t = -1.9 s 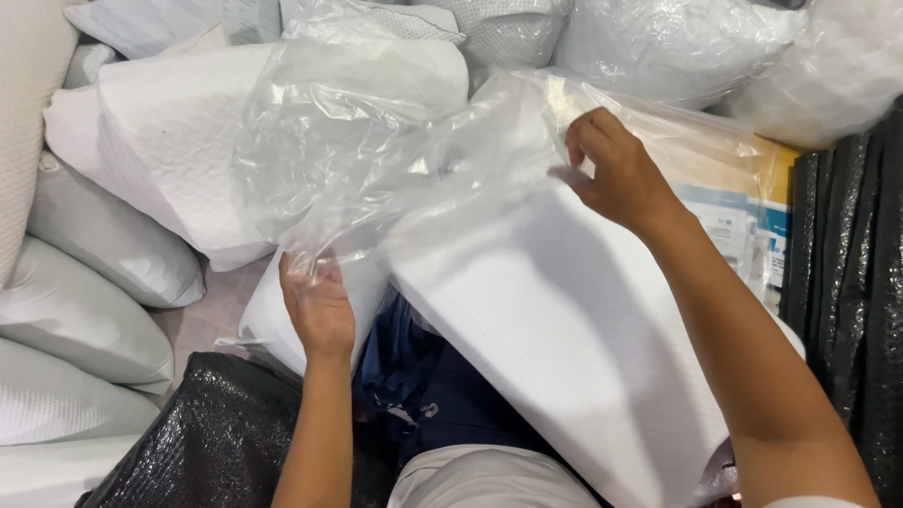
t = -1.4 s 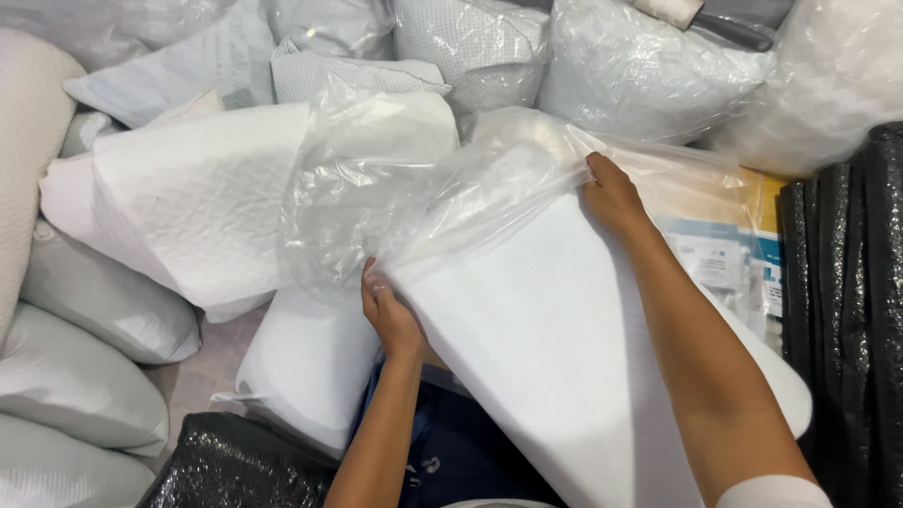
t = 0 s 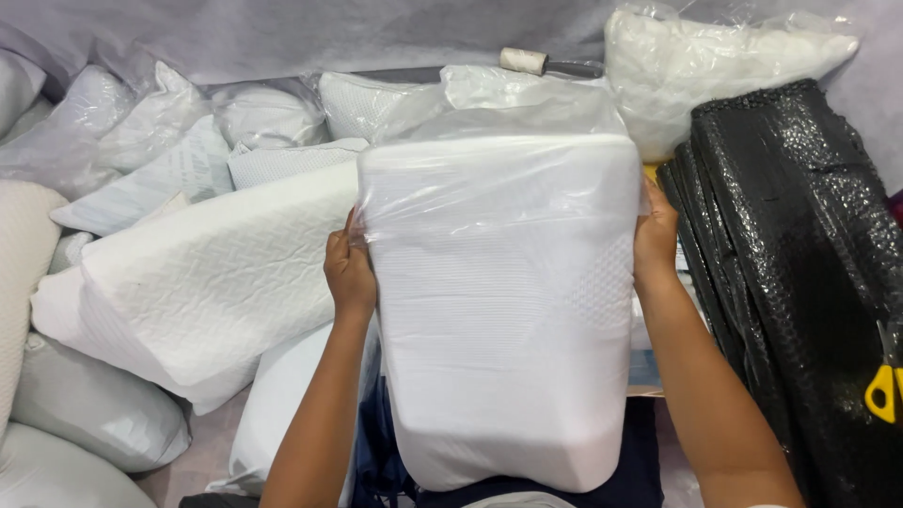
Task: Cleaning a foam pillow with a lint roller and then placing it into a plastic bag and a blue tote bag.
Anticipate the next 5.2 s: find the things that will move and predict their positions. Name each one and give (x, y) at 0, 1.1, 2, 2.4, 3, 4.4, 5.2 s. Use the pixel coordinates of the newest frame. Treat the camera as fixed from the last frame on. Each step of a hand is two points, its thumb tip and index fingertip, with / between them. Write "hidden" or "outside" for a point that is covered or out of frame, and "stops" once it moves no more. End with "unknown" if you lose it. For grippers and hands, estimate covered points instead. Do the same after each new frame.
white foam pillow: (501, 310) (516, 324) (523, 336) (527, 332) (519, 337) (501, 296) (510, 292)
clear plastic bag: (501, 176) (513, 283) (524, 325) (527, 329) (520, 332) (502, 313) (510, 315)
left hand: (360, 229)/(360, 212) (361, 385)/(377, 350) (430, 387)/(413, 356) (424, 282)/(408, 270) (440, 363)/(421, 329) (390, 429)/(374, 372) (468, 463)/(410, 406)
right hand: (639, 182)/(618, 177) (676, 397)/(645, 356) (618, 389)/(628, 359) (622, 290)/(645, 273) (614, 334)/(616, 310) (655, 451)/(651, 368) (609, 448)/(638, 405)

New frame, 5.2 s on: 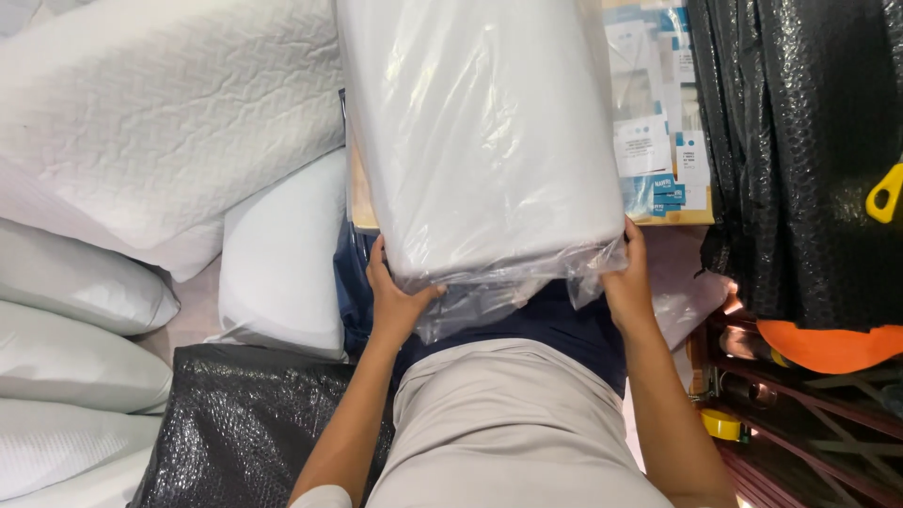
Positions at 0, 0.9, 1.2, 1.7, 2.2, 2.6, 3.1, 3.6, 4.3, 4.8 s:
white foam pillow: (487, 106) (508, 103) (578, 14) (491, 40) (476, 85) outside outside outside (481, 27) (481, 27)
clear plastic bag: (487, 134) (509, 126) (574, 59) (496, 62) (481, 106) outside outside (473, 29) (478, 74) (491, 87)
left hand: (446, 284)/(382, 235) (419, 279)/(377, 225) (450, 258)/(433, 193) (338, 99)/(333, 88) (389, 107)/(355, 89) (395, 36)/outside (419, 114)/(347, 43) (417, 135)/(353, 54) (384, 156)/(326, 111) (370, 188)/(344, 163)
right hand: (590, 260)/(624, 214) (607, 237)/(650, 203) (676, 189)/(749, 143) (473, 168)/(473, 125) (569, 143)/(605, 100) (584, 57)/(636, 14) outside (580, 115)/(589, 57) (601, 166)/(627, 121) (652, 160)/(665, 150)

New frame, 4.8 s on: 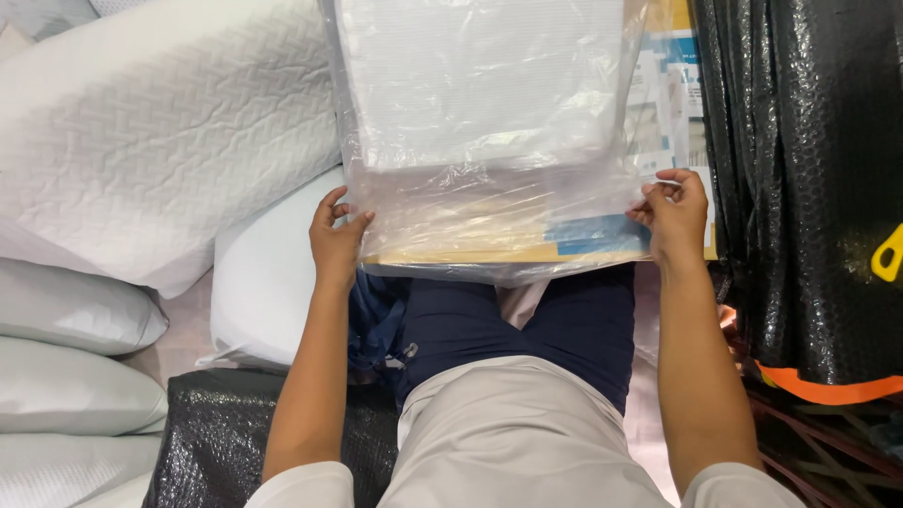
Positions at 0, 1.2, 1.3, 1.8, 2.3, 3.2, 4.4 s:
clear plastic bag: (491, 113) (489, 100) (491, 101) (487, 104) (495, 102) (494, 103) (501, 138)
left hand: (370, 214)/(342, 189) (455, 179)/(462, 106) (457, 179)/(464, 107) (466, 190)/(455, 110) (386, 189)/(374, 171) (384, 221)/(371, 211) (377, 265)/(373, 257)
right hand: (649, 185)/(662, 175) (630, 224)/(629, 215) (639, 238)/(641, 232) (629, 242)/(620, 220) (474, 171)/(459, 133) (461, 170)/(443, 130) (487, 175)/(484, 146)

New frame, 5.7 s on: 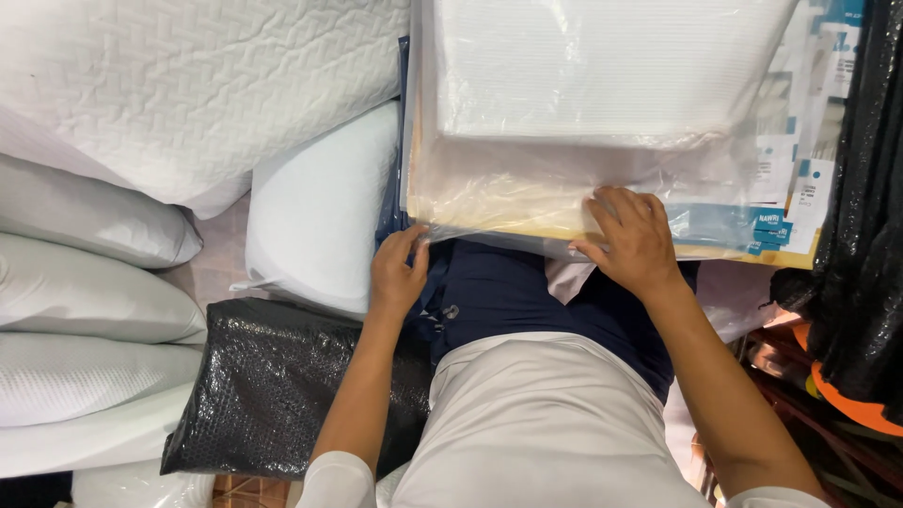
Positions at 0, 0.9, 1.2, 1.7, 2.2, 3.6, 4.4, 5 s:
clear plastic bag: (590, 106) (575, 105) (573, 106) (575, 96) (572, 78) (571, 65) (581, 47) (577, 18)
left hand: (422, 242)/(425, 229) (406, 238)/(414, 219) (405, 238)/(414, 215) (536, 243)/(551, 199) (525, 212)/(544, 192) (420, 225)/(430, 201) (410, 175)/(409, 166) (391, 134)/(399, 129)
right hand: (570, 241)/(586, 201) (593, 230)/(600, 207) (610, 215)/(609, 214) (613, 215)/(605, 212) (630, 214)/(628, 211) (731, 202)/(724, 191) (764, 164)/(777, 156) (775, 130)/(779, 137)

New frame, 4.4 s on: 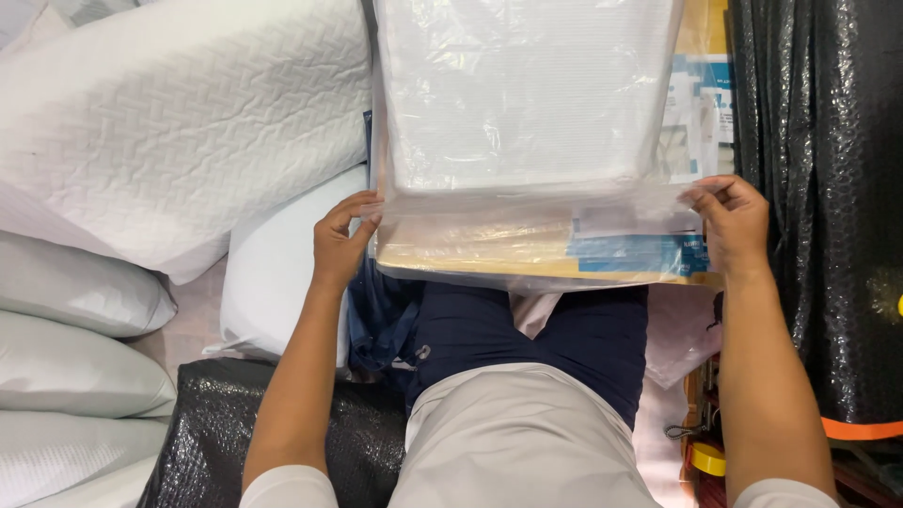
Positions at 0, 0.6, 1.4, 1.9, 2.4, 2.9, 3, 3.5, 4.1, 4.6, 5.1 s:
clear plastic bag: (528, 106) (522, 82) (522, 35) (506, 5) (572, 8) stops
yellow-handled scissors: outside outside outside outside outside outside outside outside outside outside (864, 372)
piece of clear tape: hidden hidden hidden hidden outside outside outside outside outside (882, 296) (861, 272)
left hand: (382, 219)/(381, 211) (364, 185)/(372, 180) (359, 170)/(374, 180) (326, 183)/(337, 175) (493, 197)/(501, 179) (876, 254)/outside outside outside outside (878, 300)/(867, 294) (859, 266)/(850, 263)
right hand: (693, 195)/(702, 187) (696, 165)/(701, 172) (695, 163)/(689, 172) (697, 190)/(692, 184) (893, 305)/outside (878, 306)/outside outside outside outside outside (826, 396)/(850, 388)

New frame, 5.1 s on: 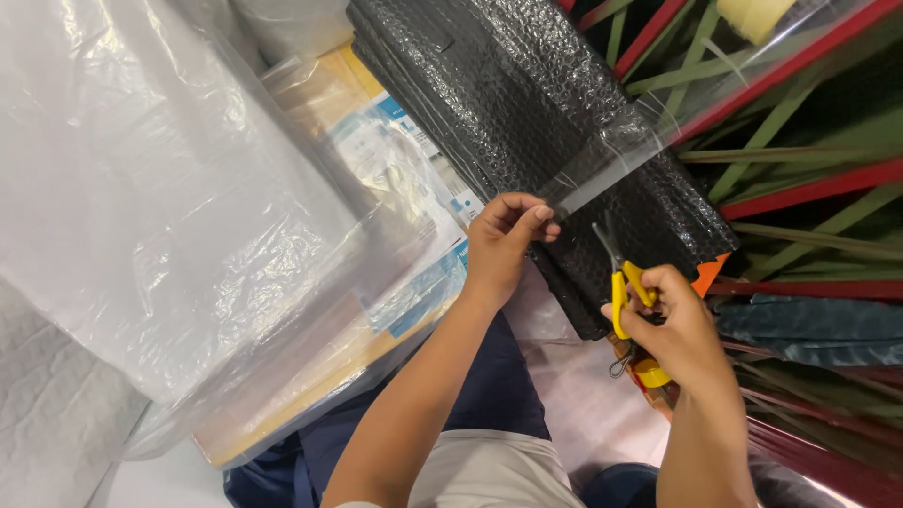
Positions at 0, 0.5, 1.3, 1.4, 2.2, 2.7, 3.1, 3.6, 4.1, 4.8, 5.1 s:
clear plastic bag: (169, 205) (169, 205) (169, 205) (169, 205) (169, 205) (169, 205) (285, 290) (286, 282) (271, 270) (239, 225) (236, 217)
yellow-handled scissors: (622, 275) (596, 258) (613, 219) (642, 183) hidden hidden hidden hidden (634, 217) stops
piece of clear tape: (556, 205) (560, 211) (528, 242) (499, 254) (388, 376) (370, 377) hidden hidden hidden hidden hidden
left hand: (543, 209)/(541, 207) (548, 218)/(545, 215) (518, 240)/(516, 238) (494, 256)/(491, 251) (387, 376)/(390, 373) (328, 390)/(351, 381) (345, 395)/(334, 379) (333, 395)/(318, 382) (285, 386)/(283, 387) (241, 354)/(241, 345) (238, 339)/(239, 334)
right hand: (614, 314)/(629, 291) (603, 293)/(617, 274) (623, 246)/(641, 235) (656, 212)/(676, 202) (370, 383)/(365, 389) (371, 382)/(380, 382) (377, 364)/(376, 356) (386, 324)/(378, 324) (373, 312)/(358, 307) (337, 256)/(333, 249) (340, 249)/(336, 237)

